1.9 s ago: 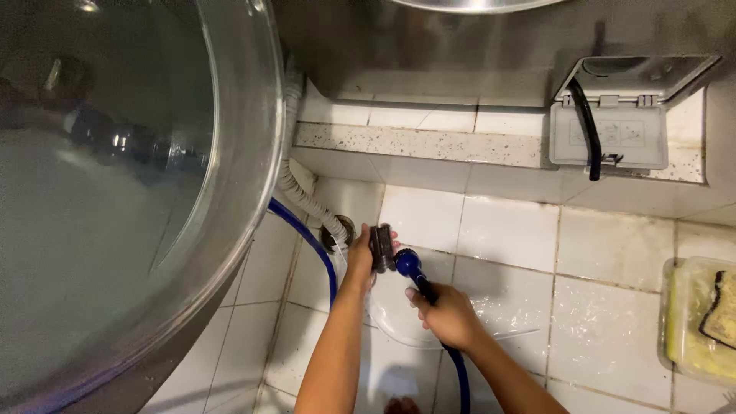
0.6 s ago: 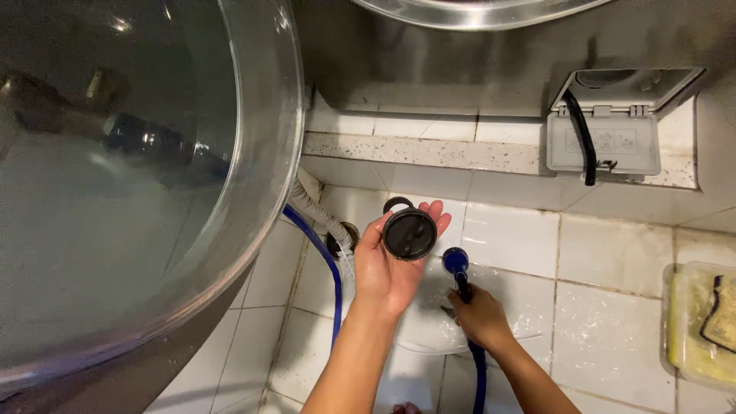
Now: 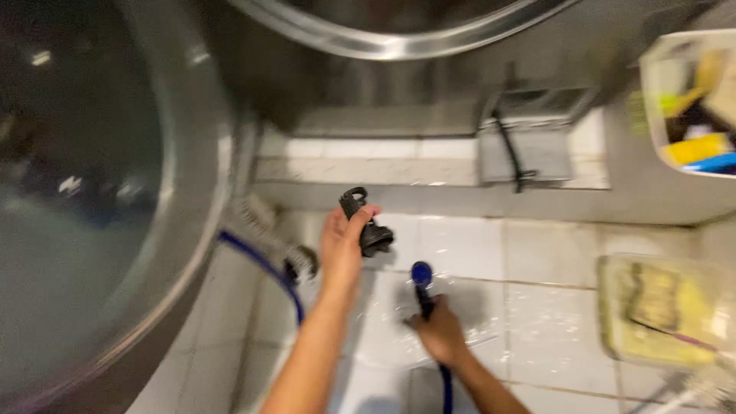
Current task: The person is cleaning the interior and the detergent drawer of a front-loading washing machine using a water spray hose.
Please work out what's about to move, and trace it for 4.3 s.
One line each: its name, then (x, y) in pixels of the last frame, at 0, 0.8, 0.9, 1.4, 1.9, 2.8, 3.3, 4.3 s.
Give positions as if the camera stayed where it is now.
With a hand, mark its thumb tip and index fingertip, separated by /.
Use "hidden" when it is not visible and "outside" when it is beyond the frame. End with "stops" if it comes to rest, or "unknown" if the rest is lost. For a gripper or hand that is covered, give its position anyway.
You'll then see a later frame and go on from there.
blue spray nozzle with hose: (423, 282) (498, 74) outside outside outside outside outside outside
black drain pump filter: (366, 223) (381, 154) (380, 161) (394, 248) hidden hidden hidden hidden
left hand: (366, 210)/(361, 204) (390, 181)/(354, 123) (389, 184)/(349, 122) outside outside outside outside outside
right hand: (413, 315)/(432, 305) (483, 141)/(478, 139) outside/(537, 12) outside outside outside outside outside

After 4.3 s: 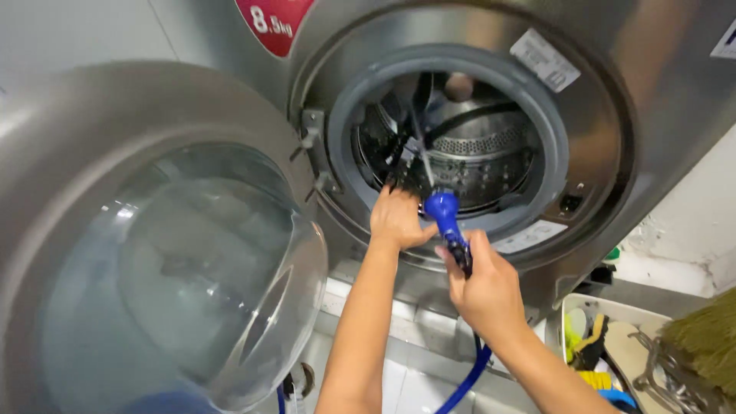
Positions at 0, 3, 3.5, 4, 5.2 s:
blue spray nozzle with hose: (447, 223) hidden hidden hidden (436, 413)
left hand: (438, 227)/(414, 204) (450, 247)/(433, 199) (462, 248)/(445, 199) (462, 250)/(447, 201) (459, 252)/(448, 204)

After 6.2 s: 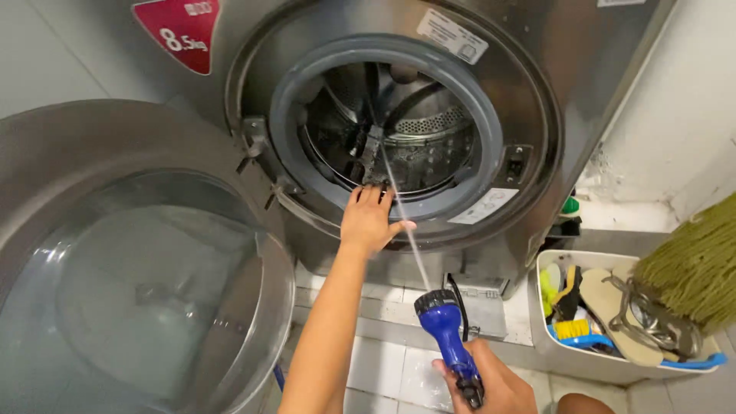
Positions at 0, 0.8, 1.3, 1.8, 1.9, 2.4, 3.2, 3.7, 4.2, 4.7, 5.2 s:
blue spray nozzle with hose: (446, 332) (442, 307) (430, 291) (424, 288) (425, 280) (422, 278) (416, 274) (425, 277) stops
right hand: (439, 364)/(458, 351) (430, 336)/(450, 325) (427, 328)/(442, 315) (418, 320)/(436, 308) (418, 316)/(436, 304) (418, 312)/(433, 297) (416, 306)/(433, 292) (422, 310)/(439, 294) (414, 299)/(433, 289) (421, 299)/(443, 295) (422, 302)/(443, 293)

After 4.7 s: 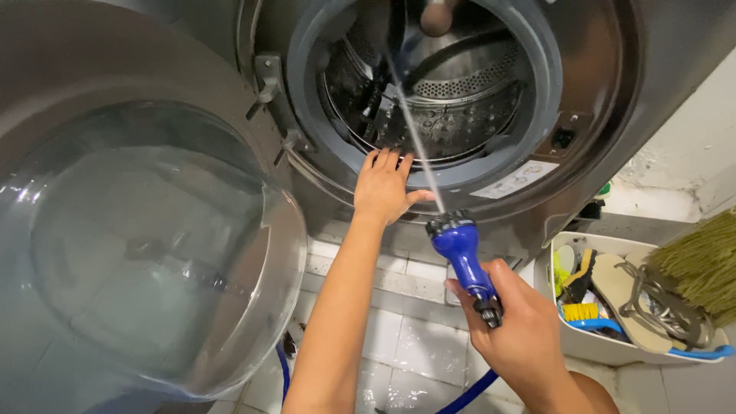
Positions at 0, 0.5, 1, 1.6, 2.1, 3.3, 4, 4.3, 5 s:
blue spray nozzle with hose: (462, 255) (462, 257) (470, 259) (469, 270) (455, 289) (454, 271) (442, 277) (446, 272) (453, 269)
right hand: (450, 286)/(476, 283) (452, 289)/(477, 281) (455, 291)/(479, 281) (466, 306)/(487, 292) (448, 321)/(471, 312) (438, 311)/(470, 299) (429, 315)/(465, 304) (435, 311)/(465, 301) (442, 307)/(472, 298)

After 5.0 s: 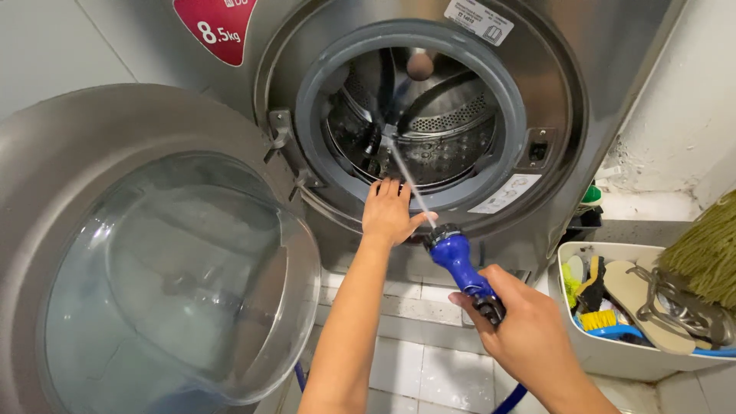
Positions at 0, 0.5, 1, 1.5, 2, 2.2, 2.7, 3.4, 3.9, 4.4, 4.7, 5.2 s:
blue spray nozzle with hose: (458, 263) (459, 264) (458, 266) (450, 265) (445, 252) (439, 253) (454, 255) (458, 250) (446, 258) (449, 249) (453, 243) (465, 247)
steel washing machine drum: (412, 117) (412, 117) (412, 117) (412, 117) (412, 117) (412, 117) (412, 117) (412, 117) (419, 114) (428, 117) stops
left hand: (433, 216)/(407, 180) (436, 215)/(406, 179) (437, 214)/(407, 179) (437, 213)/(406, 176) (438, 210)/(406, 174) (438, 208)/(406, 173) (440, 205)/(403, 170) (442, 209)/(422, 176) (429, 194)/(400, 174) (425, 201)/(413, 180) (427, 202)/(415, 181) (426, 203)/(407, 181)
right hand: (454, 298)/(479, 286) (455, 297)/(480, 286) (454, 306)/(478, 292) (444, 307)/(472, 291) (432, 295)/(466, 293) (426, 297)/(456, 300) (435, 295)/(470, 302) (443, 303)/(478, 300) (436, 302)/(466, 297) (445, 295)/(474, 289) (446, 289)/(476, 284) (457, 291)/(488, 284)

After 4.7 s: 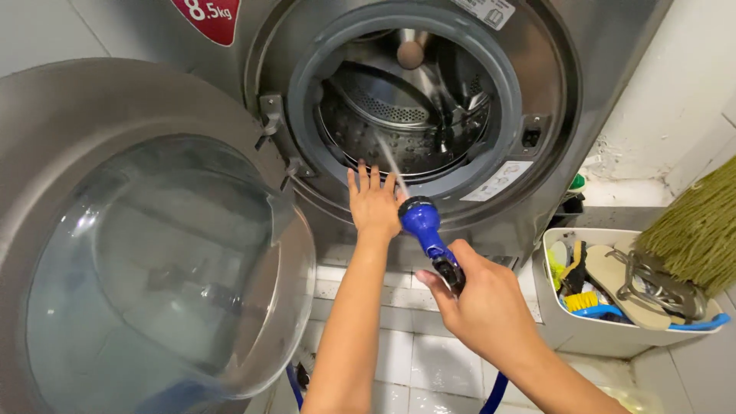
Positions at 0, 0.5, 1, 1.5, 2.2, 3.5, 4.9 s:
blue spray nozzle with hose: (427, 230) (439, 234) (433, 236) (430, 239) (407, 257) (442, 192) (424, 115)
steel washing machine drum: (405, 101) (406, 104) (406, 105) (404, 106) (415, 107) (402, 143) (374, 136)
left hand: (403, 191)/(391, 169) (402, 191)/(383, 169) (399, 192)/(379, 164) (402, 194)/(383, 170) (408, 196)/(395, 164) (418, 226)/(386, 178) (413, 222)/(384, 179)
right hand: (420, 276)/(450, 271) (431, 278)/(461, 270) (428, 281)/(456, 271) (426, 283)/(459, 272) (413, 304)/(432, 294) (439, 240)/(465, 222) (416, 166)/(447, 168)

